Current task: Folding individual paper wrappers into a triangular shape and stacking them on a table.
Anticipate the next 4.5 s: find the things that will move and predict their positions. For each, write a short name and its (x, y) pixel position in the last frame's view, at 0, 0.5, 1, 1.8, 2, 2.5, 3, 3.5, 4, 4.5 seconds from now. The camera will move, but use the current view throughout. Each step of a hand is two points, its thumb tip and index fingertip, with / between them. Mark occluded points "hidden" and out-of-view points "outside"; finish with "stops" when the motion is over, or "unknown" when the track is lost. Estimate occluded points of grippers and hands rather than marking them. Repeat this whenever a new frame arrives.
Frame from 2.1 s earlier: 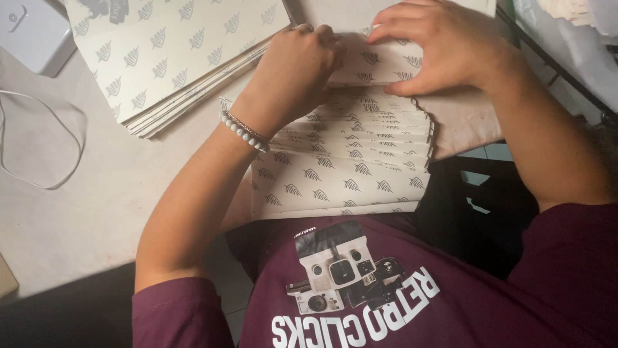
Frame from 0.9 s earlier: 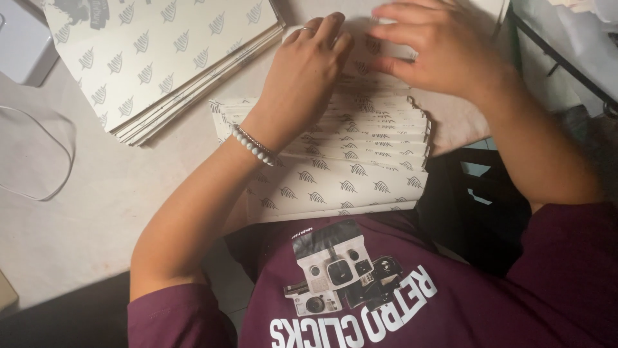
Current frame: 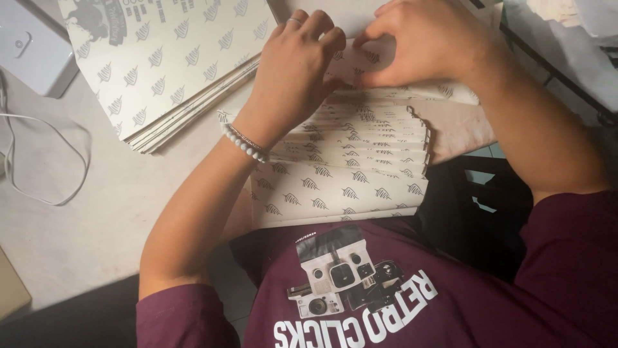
small stack of folded leaf-print wrappers: (391, 58) (386, 62) (391, 65) (395, 66) (396, 61) (396, 63) (401, 61) (405, 61) (402, 65) (399, 69)
left hand: (342, 82)/(334, 47) (305, 65)/(323, 49) (342, 87)/(338, 62) (337, 86)/(345, 76) (342, 97)/(331, 75) (338, 81)/(333, 89) (342, 106)/(347, 105) (340, 102)/(359, 91) (348, 80)/(355, 83) (331, 72)/(340, 79)
right hand: (354, 84)/(359, 49) (357, 79)/(368, 64) (370, 77)/(369, 71) (372, 106)/(372, 98) (386, 99)/(382, 87) (392, 98)/(388, 80) (403, 92)/(402, 92) (456, 86)/(435, 92) (420, 102)/(425, 87) (395, 117)/(397, 77)

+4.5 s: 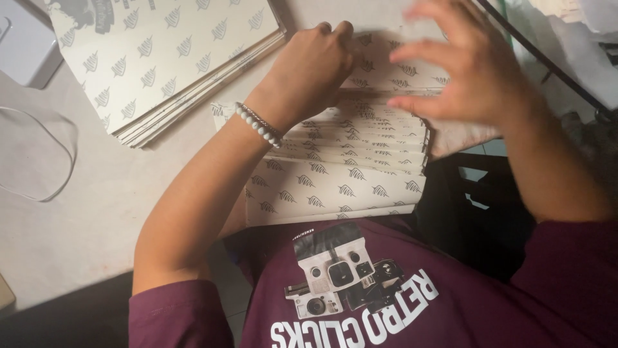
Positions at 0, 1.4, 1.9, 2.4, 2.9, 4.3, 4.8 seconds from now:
small stack of folded leaf-print wrappers: (398, 63) (384, 66) (384, 66) (384, 66) (385, 57) hidden hidden
left hand: (329, 65)/(338, 73) (276, 212)/(284, 210) (291, 228)/(273, 202) (349, 189)/(349, 159) (320, 73)/(266, 40) unknown
right hand: (394, 111)/(396, 71) (360, 212)/(364, 209) (375, 185)/(363, 188) (406, 137)/(378, 146) (397, 50)/(385, 15) unknown

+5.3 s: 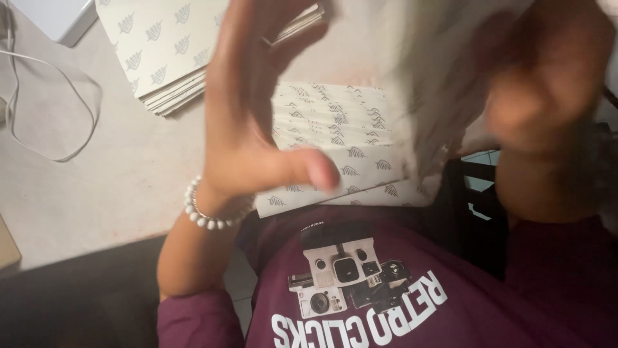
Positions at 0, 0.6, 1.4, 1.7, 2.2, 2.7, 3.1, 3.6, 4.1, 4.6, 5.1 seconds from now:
small stack of folded leaf-print wrappers: (439, 87) (280, 166) (352, 192) (344, 181) (346, 180) hidden hidden hidden hidden hidden hidden
large stack of folded leaf-print wrappers: (348, 143) (348, 143) (348, 143) (348, 143) (348, 143) (345, 140) (346, 153) (344, 164) (443, 111) (350, 28) (362, 21)
left hand: (346, 148)/(315, 5) (300, 112)/(354, 97) (297, 210)/(318, 201) (296, 188)/(314, 166) (308, 190)/(318, 170) (372, 210)/(403, 87) (372, 194)/(383, 120) (365, 190)/(381, 114) (407, 138)/(386, 114) (342, 119)/(292, 31) (358, 109)/(303, 42)
right hand: (483, 107)/(466, 60) (479, 169)/(434, 41) (407, 182)/(404, 171) (393, 170)/(391, 156) (387, 185)/(384, 161) (385, 189)/(398, 155) (428, 221)/(448, 192) (401, 201)/(393, 184) (500, 142)/outside outside/(333, 0) (357, 35)/(329, 41)

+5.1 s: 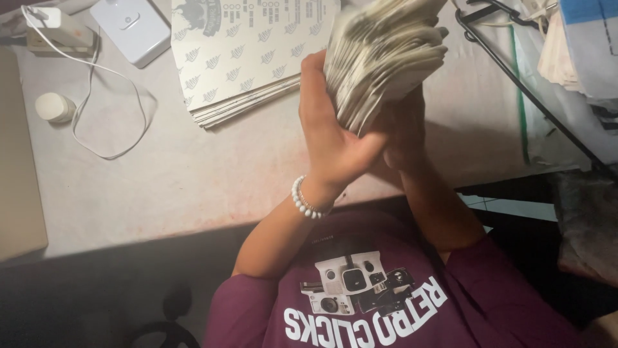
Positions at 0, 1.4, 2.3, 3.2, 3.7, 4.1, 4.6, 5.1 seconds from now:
large stack of folded leaf-print wrappers: (379, 63) (369, 121) (367, 126) (362, 123) (363, 123) (376, 119) stops
left hand: (377, 115)/(342, 64) (312, 142)/(320, 129) (302, 152)/(317, 122) (298, 154)/(313, 126) (294, 155)/(309, 97) (323, 168)/(314, 92) (301, 151)/(315, 124) (347, 173)/(340, 100)
right hand: (376, 69)/(353, 75) (379, 156)/(333, 100) (380, 161)/(353, 110) (376, 159)/(333, 105) (375, 166)/(337, 81) (452, 67)/(473, 53) (412, 156)/(435, 38) (395, 156)/(352, 102)

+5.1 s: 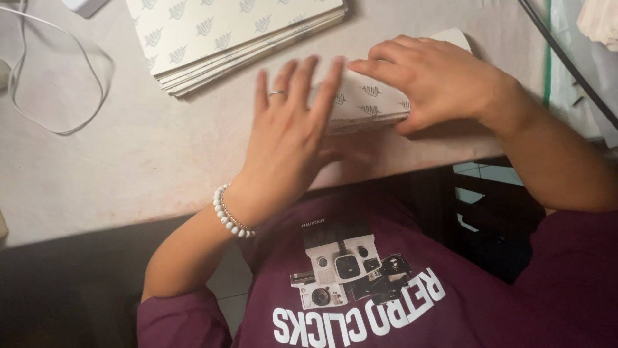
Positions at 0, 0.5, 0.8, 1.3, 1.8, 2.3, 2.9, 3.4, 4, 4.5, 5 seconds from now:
large stack of folded leaf-print wrappers: (379, 93) (381, 95) (375, 93) (375, 89) (377, 91) (377, 93) (376, 38) (471, 7) outside outside (431, 7)
left hand: (345, 153)/(339, 65) (320, 114)/(327, 114) (335, 125)/(323, 114) (338, 142)/(341, 126) (327, 128)/(341, 112) (327, 110)/(352, 81) (402, 118)/(319, 4) (409, 72)/(390, 5) (422, 80)/outside (371, 0)/outside outside
right hand: (399, 132)/(352, 67) (386, 142)/(348, 79) (381, 129)/(382, 121) (383, 128)/(383, 120) (384, 130)/(380, 121) (391, 130)/(365, 81) (396, 60)/(403, 37) (385, 39)/outside (416, 54)/outside (420, 78)/outside (402, 52)/(413, 6)

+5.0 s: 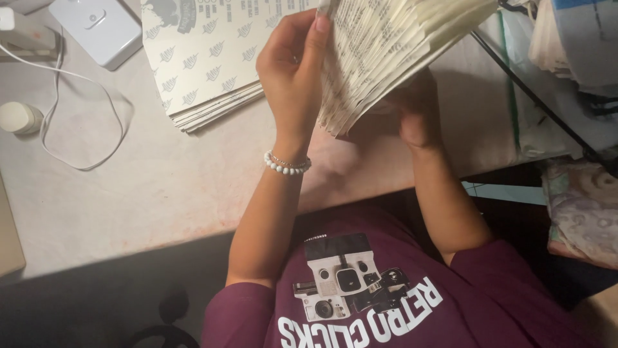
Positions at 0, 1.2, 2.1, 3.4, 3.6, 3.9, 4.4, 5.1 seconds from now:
large stack of folded leaf-print wrappers: (396, 53) (429, 46) (392, 67) stops
single folded leaf-print wrapper: (324, 34) (245, 69) (304, 132) (302, 126) stops
left hand: (321, 21)/(330, 22) (215, 85)/(227, 77) (241, 150)/(259, 143) (266, 159)/(265, 150) (258, 160)/(261, 157) (256, 165)/(262, 160) (260, 166)/(263, 165) (258, 169)/(258, 168)
right hand: (379, 86)/(386, 50) (442, 33)/(427, 12) (328, 135)/(320, 117) (307, 147)/(314, 136) (307, 149)/(310, 141) (306, 159)/(308, 151) (293, 155)/(296, 154) (354, 149)/(352, 148)

